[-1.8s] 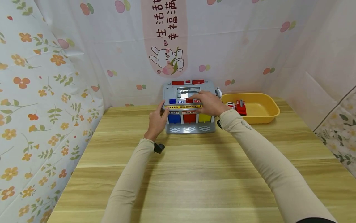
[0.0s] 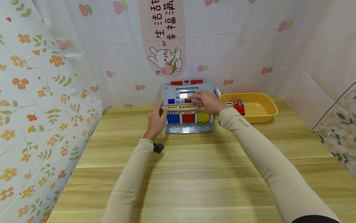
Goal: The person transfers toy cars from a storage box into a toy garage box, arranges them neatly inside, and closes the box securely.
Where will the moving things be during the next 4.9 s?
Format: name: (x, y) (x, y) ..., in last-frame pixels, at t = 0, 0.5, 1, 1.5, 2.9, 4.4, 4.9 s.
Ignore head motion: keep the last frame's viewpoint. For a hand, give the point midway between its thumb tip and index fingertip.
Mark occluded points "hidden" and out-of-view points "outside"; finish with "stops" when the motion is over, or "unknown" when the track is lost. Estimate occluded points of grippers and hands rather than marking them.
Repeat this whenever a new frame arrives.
right hand: (193, 106) (193, 106) (193, 106) (193, 106) (216, 97) (238, 108) (237, 109)

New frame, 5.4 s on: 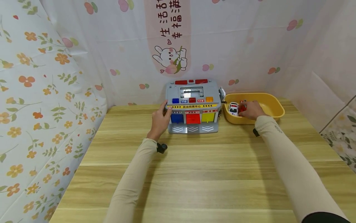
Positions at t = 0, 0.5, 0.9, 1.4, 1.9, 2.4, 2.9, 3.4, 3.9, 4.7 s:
red toy fire truck: (243, 107) (243, 106) (243, 106) (244, 104) (245, 103) (243, 104) (242, 105) (241, 107) (238, 110) (235, 116)
right hand: (242, 112) (242, 112) (243, 111) (244, 106) (245, 104) (243, 105) (242, 107) (240, 109) (237, 113) (233, 120)

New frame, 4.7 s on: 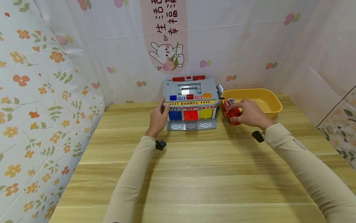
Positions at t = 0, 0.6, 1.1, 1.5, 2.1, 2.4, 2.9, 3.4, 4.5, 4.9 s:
red toy fire truck: (232, 113) (228, 116) (224, 120) (221, 122) (217, 125) (215, 126) (211, 128) (208, 129) (199, 131) (195, 130)
right hand: (231, 116) (228, 120) (224, 124) (220, 127) (216, 129) (214, 131) (210, 132) (207, 133) (197, 135) (193, 135)

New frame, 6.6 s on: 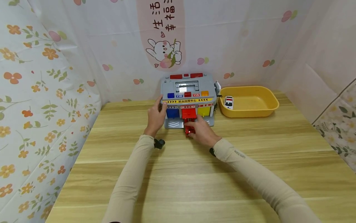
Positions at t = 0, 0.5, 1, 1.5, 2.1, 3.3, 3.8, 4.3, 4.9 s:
red toy fire truck: (189, 128) (189, 126) (189, 125) (188, 124) (189, 123) (189, 120) (189, 121) (189, 121) hidden
right hand: (188, 131) (188, 127) (191, 126) (192, 125) (197, 122) (199, 104) (197, 108) (196, 109) (199, 104)

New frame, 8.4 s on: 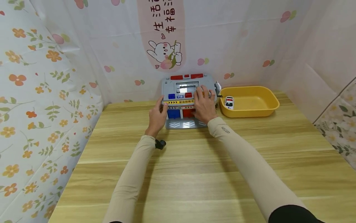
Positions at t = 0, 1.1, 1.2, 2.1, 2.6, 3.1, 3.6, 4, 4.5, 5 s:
right hand: (196, 101) (196, 104) (196, 104) (221, 96) (230, 98) (232, 101) (230, 101) (229, 103) (228, 105) (228, 106)

